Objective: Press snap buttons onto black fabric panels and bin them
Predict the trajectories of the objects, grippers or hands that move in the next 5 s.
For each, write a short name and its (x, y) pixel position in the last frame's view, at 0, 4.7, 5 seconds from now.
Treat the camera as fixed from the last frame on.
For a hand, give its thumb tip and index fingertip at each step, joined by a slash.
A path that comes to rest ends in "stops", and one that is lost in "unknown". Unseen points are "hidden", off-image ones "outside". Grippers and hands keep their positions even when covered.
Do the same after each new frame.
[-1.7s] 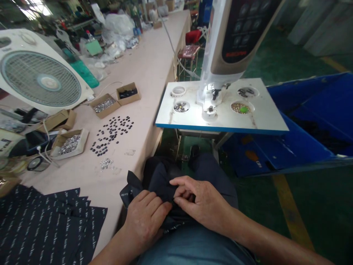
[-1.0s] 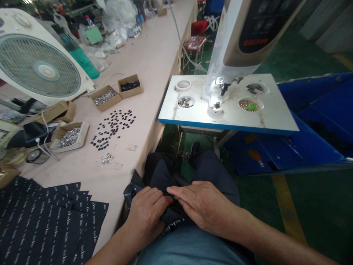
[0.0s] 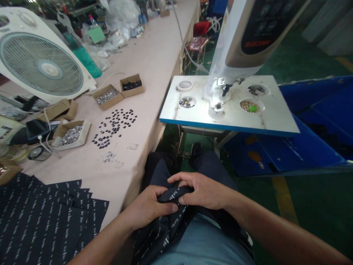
black printed fabric panel: (164, 225) (231, 145) (222, 143)
left hand: (179, 209)/(176, 207) (232, 145)/(221, 149) (233, 131)/(223, 133)
right hand: (181, 202)/(167, 184) (237, 98)/(232, 98) (228, 135)/(225, 125)

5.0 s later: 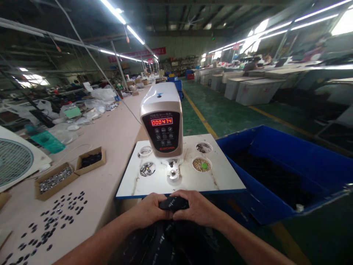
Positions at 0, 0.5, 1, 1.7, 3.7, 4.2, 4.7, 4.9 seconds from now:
black printed fabric panel: (168, 236) (167, 221) (175, 197) (174, 191) hidden hidden hidden hidden
left hand: (175, 217)/(170, 216) (176, 195)/(178, 194) (174, 173)/(174, 176) (173, 169)/(175, 170) unknown
right hand: (174, 220)/(172, 203) (176, 189)/(175, 191) (174, 167)/(175, 169) (175, 166)/(174, 167) unknown

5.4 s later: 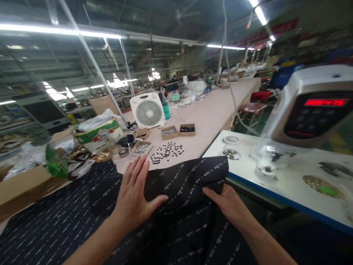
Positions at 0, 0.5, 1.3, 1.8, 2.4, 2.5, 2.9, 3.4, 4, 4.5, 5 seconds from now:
black printed fabric panel: (176, 213) (215, 232) (210, 233) (200, 234) (199, 226) (199, 225) (196, 225) (196, 221) (215, 201) (207, 211) (211, 226)
small black snap button cap: hidden hidden hidden hidden hidden hidden (168, 161) (168, 161) (168, 161) (169, 160) (186, 173)
left hand: (164, 195)/(153, 163) (209, 203)/(208, 211) (207, 203)/(210, 206) (200, 214)/(201, 215) (198, 207)/(202, 210) (200, 211)/(204, 212) (194, 209)/(199, 211) (197, 212)/(200, 212) (199, 208)/(196, 210) (201, 214)/(202, 216) (195, 214)/(195, 216)
right hand: (202, 188)/(196, 185) (218, 220)/(213, 187) (222, 198)/(219, 201) (214, 211)/(214, 209) (206, 199)/(203, 196) (206, 200)/(203, 196) (206, 209)/(201, 198) (203, 202)/(198, 192) (184, 169)/(182, 166) (170, 159)/(169, 162) (187, 173)/(186, 174)

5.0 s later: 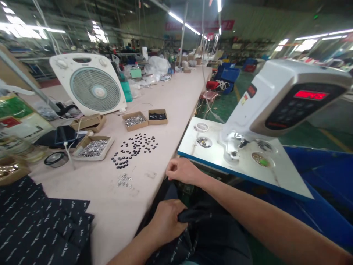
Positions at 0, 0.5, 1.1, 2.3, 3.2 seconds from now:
black printed fabric panel: (201, 228) outside outside (214, 262) (202, 262)
small black snap button cap: (167, 175) (213, 239) (226, 250) hidden hidden
left hand: (183, 220)/(183, 222) (204, 252)/(211, 247) (216, 262)/(222, 257) (209, 253)/(210, 252) (213, 249)/(204, 247)
right hand: (168, 175)/(167, 176) (217, 240)/(209, 227) (228, 250)/(220, 228) (219, 248)/(204, 226) (211, 239)/(201, 222)

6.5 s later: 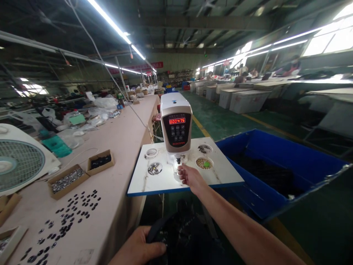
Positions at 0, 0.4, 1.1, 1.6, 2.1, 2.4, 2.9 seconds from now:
black printed fabric panel: (182, 236) (172, 226) (182, 194) (179, 193) (181, 196) stops
left hand: (171, 248)/(169, 248) (180, 202)/(178, 203) (180, 171)/(180, 173) (179, 168)/(180, 168) (179, 168)/(176, 169) stops
right hand: (182, 165)/(178, 170) (179, 202)/(176, 194) (183, 168)/(184, 171) (181, 165)/(182, 168) stops

